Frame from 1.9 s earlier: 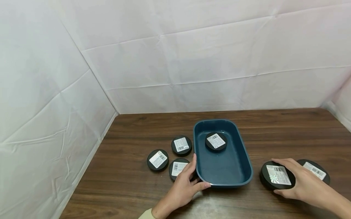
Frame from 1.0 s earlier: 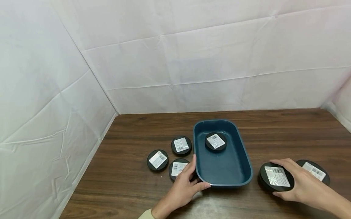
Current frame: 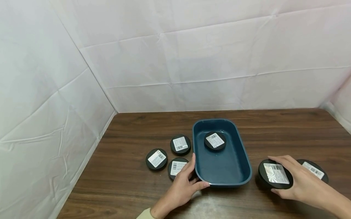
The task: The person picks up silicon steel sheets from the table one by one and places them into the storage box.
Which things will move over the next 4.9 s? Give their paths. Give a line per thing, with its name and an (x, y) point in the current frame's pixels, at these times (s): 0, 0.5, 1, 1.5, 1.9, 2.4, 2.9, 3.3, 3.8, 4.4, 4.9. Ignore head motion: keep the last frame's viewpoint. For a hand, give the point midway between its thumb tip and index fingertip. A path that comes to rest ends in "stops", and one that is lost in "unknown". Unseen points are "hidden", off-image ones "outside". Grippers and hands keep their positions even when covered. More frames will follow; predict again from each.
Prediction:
black round disc with white barcode label: (275, 173) (277, 172) (276, 171) (275, 170) (273, 169) (270, 168) (265, 166) (260, 164) (254, 164) (249, 163) (244, 161)
right hand: (266, 171) (267, 169) (267, 169) (264, 167) (263, 166) (262, 165) (256, 163) (250, 162) (244, 161) (240, 160) (236, 158)

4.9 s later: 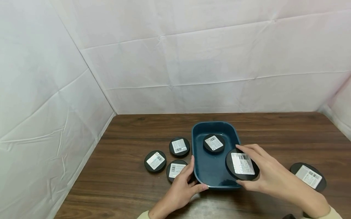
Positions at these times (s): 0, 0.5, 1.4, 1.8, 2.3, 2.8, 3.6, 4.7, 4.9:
black round disc with white barcode label: (242, 164) (240, 163) (235, 161) (233, 160) (229, 160) (226, 160) (221, 159) (218, 160) (217, 160)
right hand: (235, 161) (232, 160) (228, 157) (226, 156) (223, 157) (221, 158) (216, 155) stops

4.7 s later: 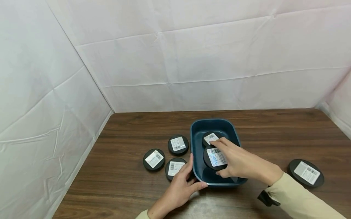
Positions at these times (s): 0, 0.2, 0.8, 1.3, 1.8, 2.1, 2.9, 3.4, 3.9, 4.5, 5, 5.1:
black round disc with white barcode label: (217, 158) (217, 158) (217, 159) (216, 159) (216, 160) (216, 161) (215, 165) stops
right hand: (213, 154) (213, 155) (213, 156) (213, 156) (212, 158) (212, 159) (211, 163) (212, 164) (212, 164) (212, 164) (212, 160) (212, 159)

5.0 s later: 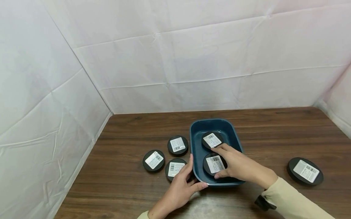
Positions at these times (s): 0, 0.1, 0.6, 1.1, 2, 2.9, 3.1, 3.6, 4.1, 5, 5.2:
right hand: (212, 160) (212, 159) (215, 157) (222, 157) (235, 157) (252, 161) (255, 161) (264, 162) (274, 163) (281, 162) (283, 162)

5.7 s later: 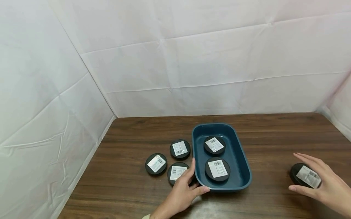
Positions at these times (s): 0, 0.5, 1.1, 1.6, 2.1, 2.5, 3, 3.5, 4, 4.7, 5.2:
right hand: (290, 167) (293, 169) (299, 170) (303, 170) (304, 170) (305, 171) (306, 172) (306, 171) (309, 171) (308, 169) (306, 171)

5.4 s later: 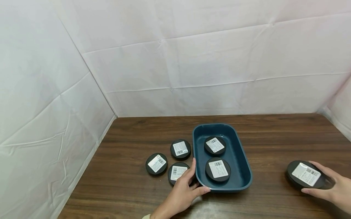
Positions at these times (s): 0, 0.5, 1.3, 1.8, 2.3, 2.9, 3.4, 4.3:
black round disc with white barcode label: (305, 175) (302, 174) (298, 174) (295, 173) (292, 172) (290, 169) (286, 167) (280, 166)
right hand: (305, 172) (302, 172) (298, 171) (294, 170) (291, 169) (289, 167) (286, 165) (279, 164)

